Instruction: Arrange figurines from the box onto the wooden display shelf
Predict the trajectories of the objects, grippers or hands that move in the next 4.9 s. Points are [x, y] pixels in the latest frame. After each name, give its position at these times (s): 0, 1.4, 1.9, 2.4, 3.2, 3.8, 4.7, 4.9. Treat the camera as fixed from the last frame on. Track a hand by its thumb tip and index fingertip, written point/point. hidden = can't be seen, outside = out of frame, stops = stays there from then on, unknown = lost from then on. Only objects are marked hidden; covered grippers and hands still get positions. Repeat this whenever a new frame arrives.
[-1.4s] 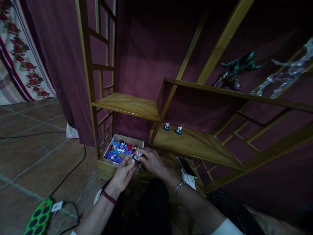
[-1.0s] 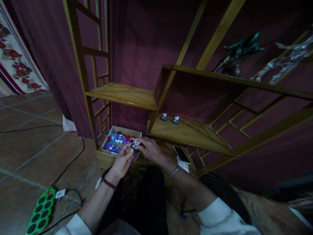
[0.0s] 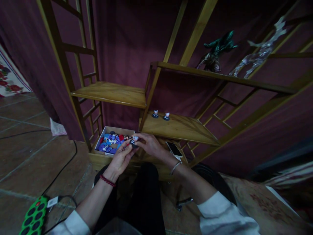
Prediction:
small white cat figurine on a dark round base: [134, 140] [124, 141] [137, 137] [140, 137] [142, 138] [144, 139] [149, 136] [152, 134]
left hand: [132, 146]/[132, 140] [123, 147]/[124, 139] [136, 143]/[136, 135] [140, 144]/[138, 136] [141, 144]/[139, 138] [144, 145]/[142, 139] [148, 142]/[147, 136] [150, 141]/[149, 135]
right hand: [135, 143]/[131, 137] [125, 142]/[122, 140] [138, 139]/[135, 136] [140, 140]/[138, 135] [142, 140]/[139, 135] [145, 142]/[142, 136] [150, 139]/[146, 132] [152, 138]/[149, 132]

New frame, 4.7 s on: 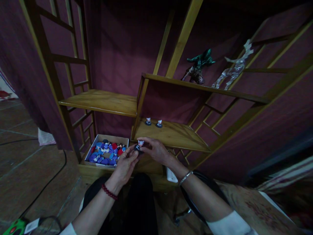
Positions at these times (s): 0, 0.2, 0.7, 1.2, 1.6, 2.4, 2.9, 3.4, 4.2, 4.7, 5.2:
small white cat figurine on a dark round base: [139, 145] [142, 143] [145, 142] [146, 144] [146, 145] [145, 145] [144, 144] [145, 146] [148, 147] [153, 144] [154, 138]
left hand: [138, 152]/[137, 145] [140, 150]/[140, 144] [144, 149]/[144, 141] [146, 151]/[145, 144] [147, 153]/[145, 145] [145, 153]/[143, 146] [143, 152]/[142, 146] [145, 153]/[144, 147] [149, 154]/[147, 146] [153, 150]/[151, 141] [153, 142]/[153, 138]
right hand: [140, 149]/[137, 140] [142, 147]/[139, 141] [145, 144]/[142, 140] [146, 147]/[143, 143] [145, 148]/[143, 144] [145, 149]/[142, 143] [143, 148]/[142, 144] [145, 149]/[143, 145] [148, 150]/[147, 147] [152, 146]/[150, 139] [154, 141]/[151, 136]

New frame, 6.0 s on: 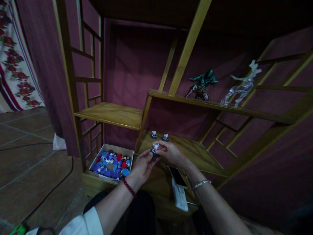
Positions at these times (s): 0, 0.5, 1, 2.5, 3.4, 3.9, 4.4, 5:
small white cat figurine on a dark round base: [155, 148] [152, 153] [151, 153] [161, 152] [175, 152] [180, 148] [179, 144] [178, 142]
left hand: [153, 153]/[153, 150] [151, 159]/[151, 154] [150, 158]/[150, 153] [162, 156]/[162, 151] [173, 154]/[172, 151] [177, 156]/[181, 150] [178, 156]/[185, 149] [179, 154]/[181, 148]
right hand: [155, 151]/[152, 145] [152, 156]/[150, 152] [151, 155]/[149, 152] [162, 154]/[160, 150] [175, 159]/[172, 151] [178, 153]/[177, 147] [177, 148]/[177, 144] [177, 145]/[176, 142]

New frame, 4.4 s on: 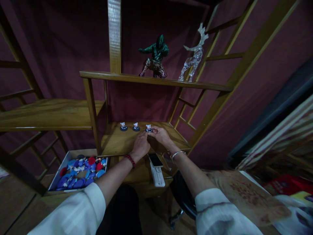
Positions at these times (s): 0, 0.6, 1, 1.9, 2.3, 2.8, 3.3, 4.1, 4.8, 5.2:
left hand: [148, 141]/[153, 133] [149, 140]/[151, 132] [148, 138]/[150, 133] [148, 137]/[150, 133] [149, 136]/[151, 133] [148, 136]/[151, 132] [147, 135]/[150, 131] [133, 152]/[138, 151] [91, 177]/[98, 174] [83, 182]/[88, 177]
right hand: [148, 133]/[148, 129] [148, 130]/[147, 127] [148, 130]/[147, 126] [148, 130]/[147, 126] [149, 130]/[147, 127] [149, 130]/[148, 126] [152, 129]/[152, 124] [136, 151]/[134, 147] [97, 177]/[92, 171] [95, 172]/[92, 168]

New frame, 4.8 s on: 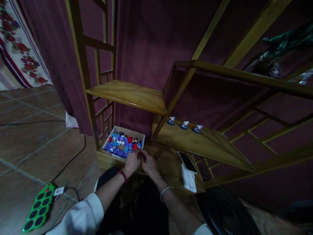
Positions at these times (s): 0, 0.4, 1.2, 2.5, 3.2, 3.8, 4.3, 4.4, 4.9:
left hand: [137, 155]/[141, 154] [127, 155]/[130, 153] [126, 152]/[128, 151] [125, 150]/[126, 147] [123, 150]/[125, 145] [123, 151]/[125, 146] [125, 151]/[127, 149] stops
right hand: [142, 157]/[138, 150] [135, 151]/[133, 148] [130, 141]/[127, 138] [129, 145]/[126, 142] [136, 144]/[133, 140] [134, 146]/[131, 144] [133, 154]/[131, 152] [133, 154]/[131, 152] [134, 152]/[131, 145]

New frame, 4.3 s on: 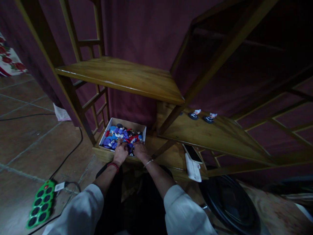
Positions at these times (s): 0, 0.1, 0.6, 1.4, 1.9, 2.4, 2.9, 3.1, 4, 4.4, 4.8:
right hand: [135, 149]/[132, 147] [135, 149]/[132, 146] [136, 146]/[131, 139] [137, 149]/[132, 145] [136, 148]/[133, 147] [135, 150]/[133, 151] [135, 152]/[132, 150] [134, 152]/[131, 149] [132, 142]/[131, 143] [136, 143]/[133, 142] [135, 146]/[131, 144]

